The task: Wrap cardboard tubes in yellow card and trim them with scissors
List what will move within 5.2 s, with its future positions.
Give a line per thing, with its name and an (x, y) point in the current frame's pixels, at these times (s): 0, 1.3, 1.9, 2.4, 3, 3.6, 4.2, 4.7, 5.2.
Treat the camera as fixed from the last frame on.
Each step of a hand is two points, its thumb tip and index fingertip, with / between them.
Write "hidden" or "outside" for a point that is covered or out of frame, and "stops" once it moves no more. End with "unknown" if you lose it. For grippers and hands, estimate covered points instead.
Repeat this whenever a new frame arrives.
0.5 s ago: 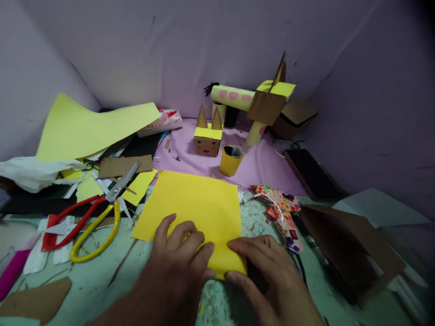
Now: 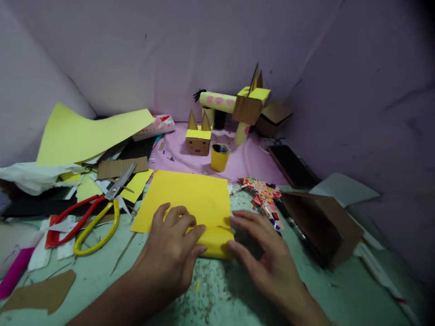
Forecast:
yellow card sheet rolled around a tube: (192, 213) (209, 208) (207, 210) (203, 210) (201, 211) (200, 226) (189, 221) (175, 260) (181, 287)
left hand: (200, 241)/(208, 232) (200, 243)/(218, 232) (200, 242)/(219, 231) (204, 242)/(216, 229) (207, 242)/(211, 224) (147, 239)/(148, 220) (178, 299)/(175, 299) outside/(196, 269) outside/(184, 297)
right hand: (234, 238)/(230, 221) (232, 212)/(232, 195) (230, 211)/(228, 200) (231, 212)/(229, 203) (230, 212)/(230, 204) (235, 247)/(238, 228) (226, 260)/(221, 244) (227, 282)/(214, 280) outside/(246, 271)

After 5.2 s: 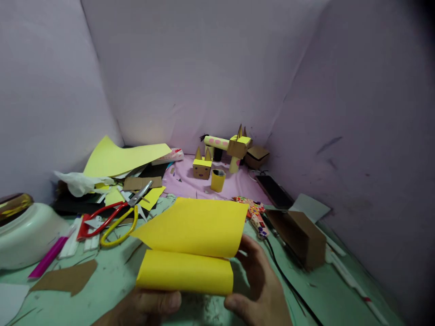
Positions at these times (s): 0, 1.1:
left hand: (180, 296)/(194, 257) (191, 281)/(199, 234)
right hand: (229, 303)/(235, 243) (210, 279)/(203, 263)

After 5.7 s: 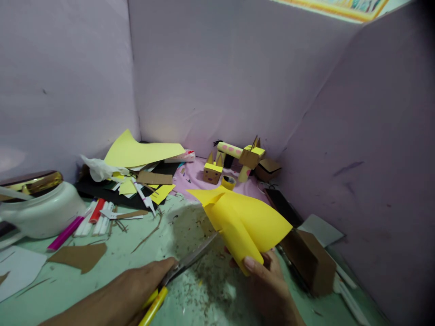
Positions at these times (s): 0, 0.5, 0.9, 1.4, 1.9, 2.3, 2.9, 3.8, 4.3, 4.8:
yellow card sheet rolled around a tube: (243, 224) (244, 224) (242, 225) (244, 224) (246, 223) (245, 226) (246, 227) (255, 230) (255, 232) (230, 230)
right hand: (245, 258)/(238, 244) (243, 261)/(235, 247) (243, 263)/(234, 248) (238, 265)/(230, 241) (236, 263)/(229, 238) (233, 267)/(226, 239) (232, 265)/(228, 241) (227, 270)/(230, 261) (229, 266)/(231, 256) (237, 271)/(226, 234)

